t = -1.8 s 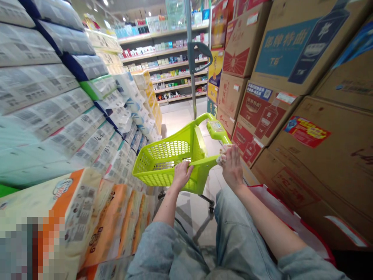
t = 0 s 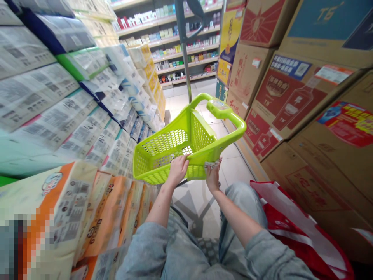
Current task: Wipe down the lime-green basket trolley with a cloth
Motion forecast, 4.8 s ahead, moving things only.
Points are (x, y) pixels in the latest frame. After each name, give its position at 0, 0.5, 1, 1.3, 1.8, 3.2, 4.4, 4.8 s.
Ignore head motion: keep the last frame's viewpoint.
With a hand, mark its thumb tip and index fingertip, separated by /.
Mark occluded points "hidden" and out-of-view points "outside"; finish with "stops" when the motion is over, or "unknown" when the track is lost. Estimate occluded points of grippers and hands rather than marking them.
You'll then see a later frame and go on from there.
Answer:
small patterned cloth: (211, 166) (210, 165) (196, 164) (214, 157) (198, 161) (213, 149) (207, 150) (186, 173)
left hand: (188, 160)/(190, 155) (189, 165)/(191, 156) (186, 171)/(188, 163) (184, 173)/(187, 163) (185, 173)/(187, 162) (182, 183)/(184, 172) (174, 184)/(174, 188) (176, 184)/(176, 186)
right hand: (210, 165)/(218, 157) (209, 164)/(209, 165) (197, 163)/(196, 160) (212, 155)/(213, 152) (199, 161)/(200, 159) (214, 147)/(214, 145) (204, 150)/(204, 149) (183, 176)/(182, 174)

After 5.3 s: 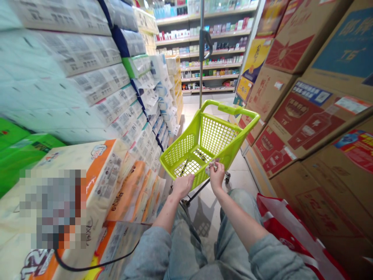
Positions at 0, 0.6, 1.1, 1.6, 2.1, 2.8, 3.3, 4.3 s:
lime-green basket trolley: (204, 145) (204, 145) (203, 149) (203, 153) (202, 156) (203, 153) stops
small patterned cloth: (212, 167) (210, 168) (202, 181) (213, 176) (206, 184) (201, 194) (201, 196) (217, 176)
left hand: (193, 175)/(191, 180) (194, 176)/(192, 181) (194, 181)/(192, 185) (198, 188)/(194, 191) (195, 190)/(192, 193) (195, 188)/(193, 193) (198, 186)/(196, 191) (187, 186)/(186, 191)
right hand: (213, 165)/(213, 163) (210, 166)/(211, 166) (203, 178)/(204, 177) (213, 173)/(215, 172) (207, 182)/(209, 181) (203, 193)/(204, 191) (200, 198)/(200, 197) (217, 177)/(216, 172)

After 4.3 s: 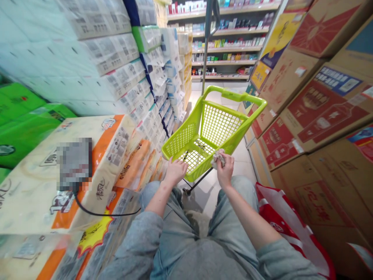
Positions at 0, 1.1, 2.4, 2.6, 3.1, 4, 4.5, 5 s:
small patterned cloth: (219, 159) (200, 169) (204, 178) (206, 180) (207, 176) (208, 166) (193, 160) (193, 168)
left hand: (189, 165)/(187, 171) (193, 165)/(192, 167) (197, 167)/(196, 171) (199, 167)/(197, 171) (200, 166)/(198, 170) (195, 167)/(195, 171) (195, 170)/(194, 162) (194, 170)/(193, 165)
right hand: (218, 160)/(218, 156) (200, 168)/(199, 166) (204, 180)/(203, 180) (205, 180)/(205, 180) (204, 175)/(205, 176) (206, 168)/(202, 163) (195, 164)/(193, 156) (197, 148)/(199, 157)

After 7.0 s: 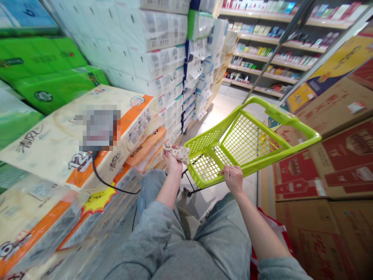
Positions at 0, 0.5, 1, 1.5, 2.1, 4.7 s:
small patterned cloth: (178, 152) (188, 164) (189, 169) (188, 161) (188, 157) (194, 156)
left hand: (168, 151)/(171, 146) (189, 166)/(189, 164) (188, 170)/(192, 169) (189, 166)/(191, 163) (184, 154)/(187, 150) (194, 156)/(193, 155)
right hand: (225, 166)/(220, 174) (218, 166)/(215, 172) (202, 177)/(205, 185) (205, 180)/(207, 188) (206, 182)/(209, 189) (213, 188)/(218, 193)

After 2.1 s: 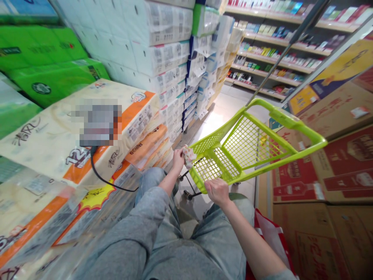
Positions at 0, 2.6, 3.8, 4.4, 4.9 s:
lime-green basket trolley: (242, 147) (246, 149) (234, 144) (236, 147) (240, 148)
small patterned cloth: (188, 156) (194, 155) hidden (188, 165) (199, 171)
left hand: (184, 153)/(187, 149) (194, 155)/(193, 154) unknown
right hand: (206, 181)/(208, 189) (212, 188)/(218, 193) (209, 180)/(211, 188) (209, 184)/(211, 190) (214, 187)/(217, 193)

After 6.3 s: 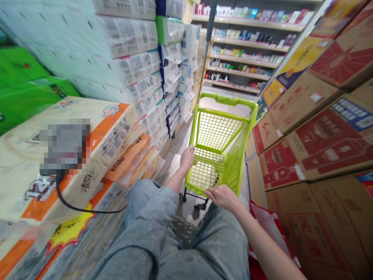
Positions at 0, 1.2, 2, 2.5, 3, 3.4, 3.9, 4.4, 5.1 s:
lime-green basket trolley: (220, 145) (213, 144) stops
small patterned cloth: (192, 149) (189, 158) (191, 167) (190, 139) (193, 157) (192, 139) (198, 151) (194, 160) (201, 161)
left hand: (193, 150)/(194, 152) (189, 157)/(193, 159) (192, 170)/(192, 164) (193, 138)/(190, 136) (197, 159)/(189, 151) (194, 140)/(190, 137) (202, 154)/(197, 146) (193, 159)/(191, 152) (200, 165)/(200, 162)
right hand: (205, 192)/(211, 197) (208, 191)/(215, 194) (206, 189)/(210, 198) (210, 190)/(213, 199) (211, 190)/(215, 199) (213, 189)/(216, 198) (221, 183)/(225, 191) (217, 184)/(221, 192) (217, 183)/(222, 191)

